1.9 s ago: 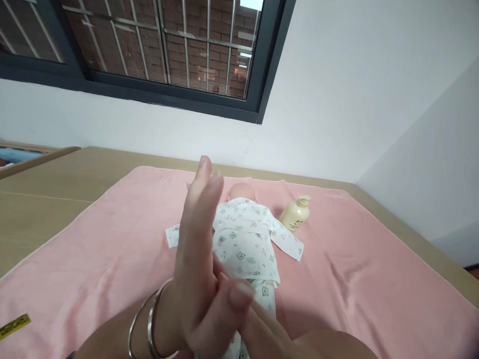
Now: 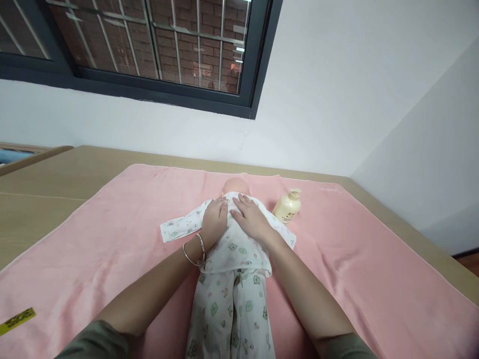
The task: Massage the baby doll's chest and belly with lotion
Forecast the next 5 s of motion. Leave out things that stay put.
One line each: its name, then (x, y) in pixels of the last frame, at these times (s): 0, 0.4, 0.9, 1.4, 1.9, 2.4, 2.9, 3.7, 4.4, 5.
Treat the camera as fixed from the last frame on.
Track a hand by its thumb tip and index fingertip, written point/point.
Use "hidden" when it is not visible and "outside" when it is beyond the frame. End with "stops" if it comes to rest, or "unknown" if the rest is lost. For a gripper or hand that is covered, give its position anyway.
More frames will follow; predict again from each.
left hand: (225, 202)/(231, 201) (229, 204)/(229, 198) (231, 207)/(232, 205) (234, 217)/(236, 211) (230, 206)/(229, 202) (231, 209)/(228, 204) (230, 207)/(228, 201) stops
right hand: (232, 209)/(232, 198) (236, 213)/(238, 207) (238, 212)/(241, 206) (240, 205)/(242, 198) (237, 211)/(236, 206) (236, 208)/(241, 197) (240, 211)/(238, 212) (239, 210)/(238, 208) (238, 216)/(239, 210) (246, 202)/(243, 207)

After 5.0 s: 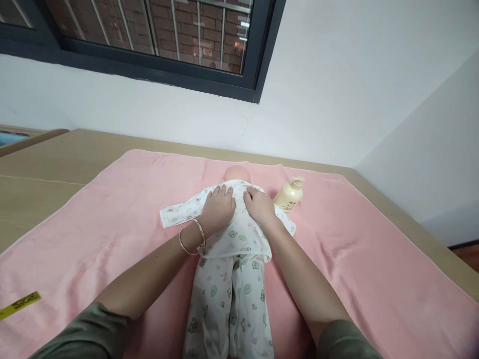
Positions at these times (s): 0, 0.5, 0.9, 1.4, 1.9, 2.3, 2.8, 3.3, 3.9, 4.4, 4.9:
left hand: (233, 198)/(232, 188) (227, 187)/(230, 196) (233, 203)/(235, 199) (228, 196)/(229, 196) (227, 188)/(228, 186) (231, 207)/(233, 199) (228, 204)/(231, 204) (231, 195)/(230, 186) (229, 193)/(232, 192) (234, 199)/(237, 193) (233, 205)/(236, 193)
right hand: (248, 190)/(245, 195) (235, 203)/(237, 197) (246, 193)/(241, 193) (246, 192)/(241, 193) (241, 196)/(242, 203) (250, 190)/(248, 197) (248, 193)/(245, 196) (243, 192)/(243, 185) (240, 205)/(241, 192) (245, 193)/(243, 191) (243, 193)/(240, 189)

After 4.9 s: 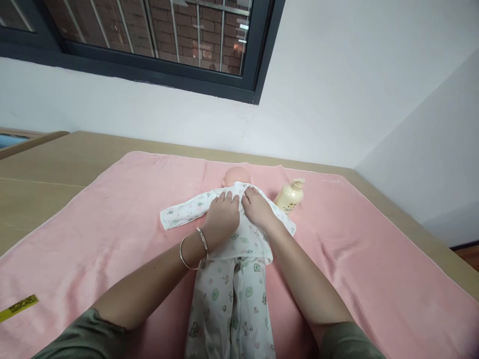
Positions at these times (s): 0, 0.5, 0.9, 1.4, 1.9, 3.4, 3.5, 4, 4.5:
left hand: (233, 206)/(236, 194) (226, 193)/(228, 196) (234, 207)/(237, 205) (231, 197)/(233, 192) (229, 199)/(232, 196) (252, 181)/(253, 171) (257, 173)/(261, 167) (273, 167)/(282, 172) (264, 175)/(275, 179)
right hand: (243, 194)/(240, 190) (237, 204)/(234, 195) (245, 197)/(243, 188) (240, 198)/(239, 190) (244, 197)/(240, 195) (248, 187)/(246, 173) (277, 174)/(272, 158) (310, 184)/(297, 169) (297, 186)/(288, 183)

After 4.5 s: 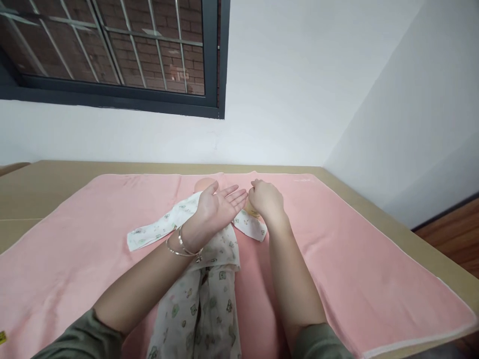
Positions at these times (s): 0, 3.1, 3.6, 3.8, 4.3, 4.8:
left hand: (220, 182)/(236, 184) (152, 178)/(176, 171) (192, 203)/(198, 203) (191, 209)/(196, 206) (196, 204)/(200, 202) (197, 204)/(200, 202)
right hand: (256, 188)/(250, 187) (115, 313)/(128, 233) (198, 213)/(193, 203) (204, 204)/(205, 195) stops

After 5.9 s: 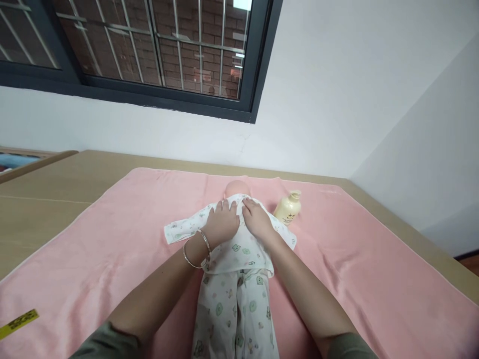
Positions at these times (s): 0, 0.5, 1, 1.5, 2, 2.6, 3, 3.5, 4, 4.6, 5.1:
left hand: (236, 215)/(234, 201) (235, 210)/(232, 202) (234, 207)/(231, 206) (235, 211)/(233, 203) (236, 209)/(232, 199) (231, 204)/(232, 204) (234, 210)/(236, 207) (232, 216)/(232, 212) (233, 207)/(231, 211) (233, 218)/(233, 218) (233, 212)/(231, 213)
right hand: (245, 205)/(241, 199) (242, 212)/(239, 203) (244, 219)/(236, 211) (242, 211)/(240, 203) (242, 208)/(243, 199) (241, 217)/(236, 211) (240, 212)/(241, 201) (243, 205)/(240, 203) (236, 212)/(236, 207) (239, 206)/(239, 203) (239, 206)/(239, 204)

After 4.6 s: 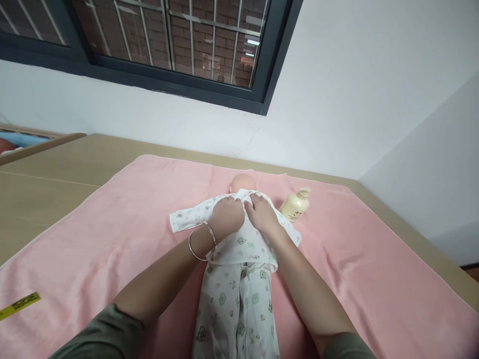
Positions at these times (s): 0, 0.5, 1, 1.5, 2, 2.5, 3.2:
left hand: (239, 211)/(239, 212) (240, 205)/(238, 206) (240, 202)/(239, 201) (240, 202)/(237, 193) (241, 203)/(238, 192) unknown
right hand: (246, 200)/(246, 197) (246, 200)/(246, 198) (246, 200)/(247, 198) (247, 202)/(250, 195) (247, 202)/(249, 192) (247, 212)/(246, 199) (246, 212)/(241, 203)

